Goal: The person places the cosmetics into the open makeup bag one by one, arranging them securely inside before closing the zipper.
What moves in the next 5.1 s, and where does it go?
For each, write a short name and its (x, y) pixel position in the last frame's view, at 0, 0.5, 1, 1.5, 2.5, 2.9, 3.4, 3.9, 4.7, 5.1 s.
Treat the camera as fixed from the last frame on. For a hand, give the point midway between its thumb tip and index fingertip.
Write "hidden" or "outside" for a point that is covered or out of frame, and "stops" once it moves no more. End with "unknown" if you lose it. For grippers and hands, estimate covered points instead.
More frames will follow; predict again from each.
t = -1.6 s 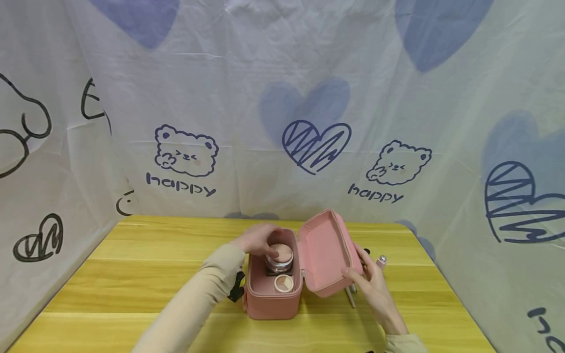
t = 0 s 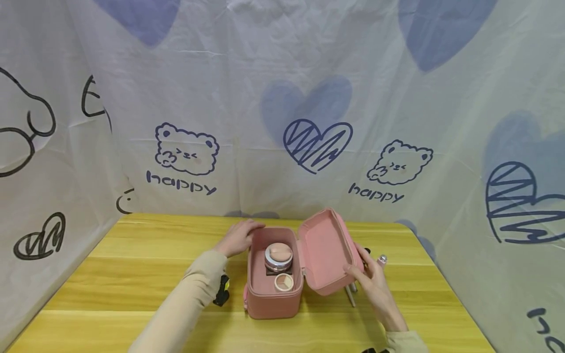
pink makeup bag: (293, 269) (293, 269) (293, 269) (293, 267) (292, 264) (292, 264) (290, 263) (289, 262) (284, 261) (282, 261)
left hand: (260, 226) (257, 226) (254, 228) (251, 231) (247, 233) (245, 235) (244, 238) (244, 243) (245, 251) (246, 255)
right hand: (344, 249) (346, 245) (340, 263) (322, 285) (310, 276) (311, 273) (309, 271) (305, 267) (309, 264) (312, 263)

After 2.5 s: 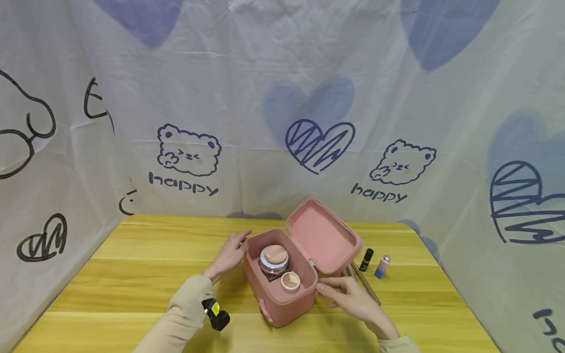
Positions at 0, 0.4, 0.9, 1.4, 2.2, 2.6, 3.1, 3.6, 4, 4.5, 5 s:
pink makeup bag: (295, 265) (294, 265) (293, 264) (291, 263) (286, 262) (284, 261) (282, 261) (279, 261) stops
left hand: (249, 234) (247, 236) (247, 239) (246, 244) (247, 251) (249, 255) (250, 257) (253, 259) (255, 261) (255, 260) (244, 257)
right hand: (313, 277) (314, 274) (312, 272) (307, 267) (312, 264) (314, 263) (315, 263) (316, 261) stops

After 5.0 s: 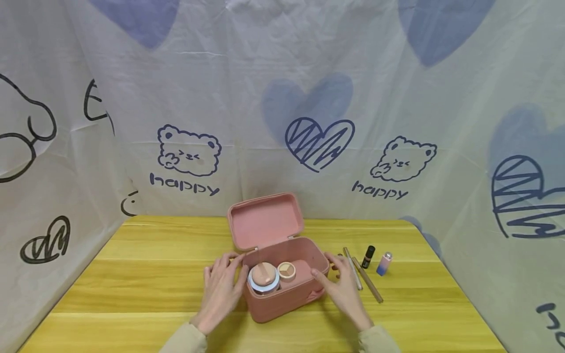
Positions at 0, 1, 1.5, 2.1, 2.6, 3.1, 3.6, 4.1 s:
pink makeup bag: (278, 262) (276, 263) (274, 264) (274, 264) (274, 266) (272, 268) stops
left hand: (246, 256) (254, 262) (260, 264) (256, 255) (235, 235) (218, 230) (217, 236) (220, 243)

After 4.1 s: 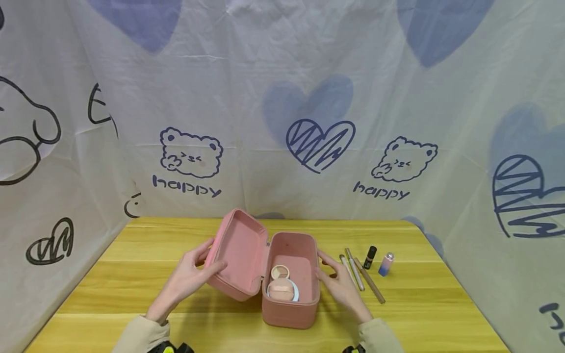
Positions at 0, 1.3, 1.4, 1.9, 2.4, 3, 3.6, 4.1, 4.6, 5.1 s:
white-handled makeup brush: (350, 275) (350, 275) (350, 275) (350, 275) (337, 266) (335, 263) (331, 267) (329, 269) (331, 272) (329, 257)
right hand: (312, 254) (322, 253) (325, 254) (339, 259) (341, 262) (340, 263) (339, 265) (336, 264) (331, 257) (328, 241)

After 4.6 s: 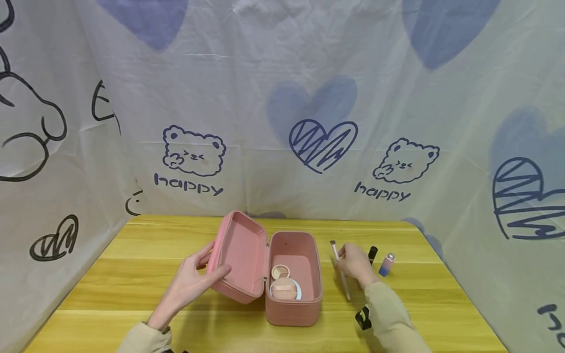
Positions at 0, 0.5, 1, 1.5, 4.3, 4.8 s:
white-handled makeup brush: (341, 270) (337, 254) (324, 242) (309, 253) hidden hidden
right hand: (332, 257) (329, 241) (316, 230) (301, 238) unknown

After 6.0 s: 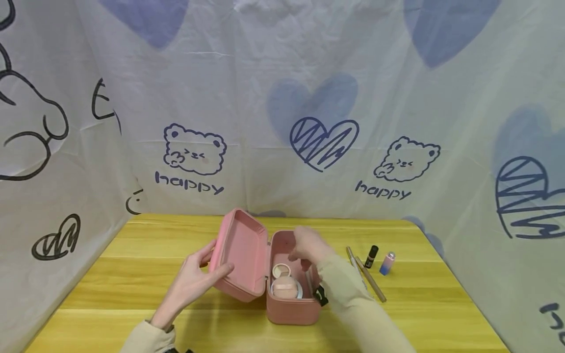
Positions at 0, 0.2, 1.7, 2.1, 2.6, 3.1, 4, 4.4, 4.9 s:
silver cosmetic pen: (356, 265) (356, 265) (356, 265) (352, 260) (351, 261) (343, 262) (342, 267) (343, 263) (342, 261)
right hand: (290, 252) (292, 251) (349, 261) (347, 263) (347, 268) (343, 270) (344, 268) (344, 265) (339, 255)

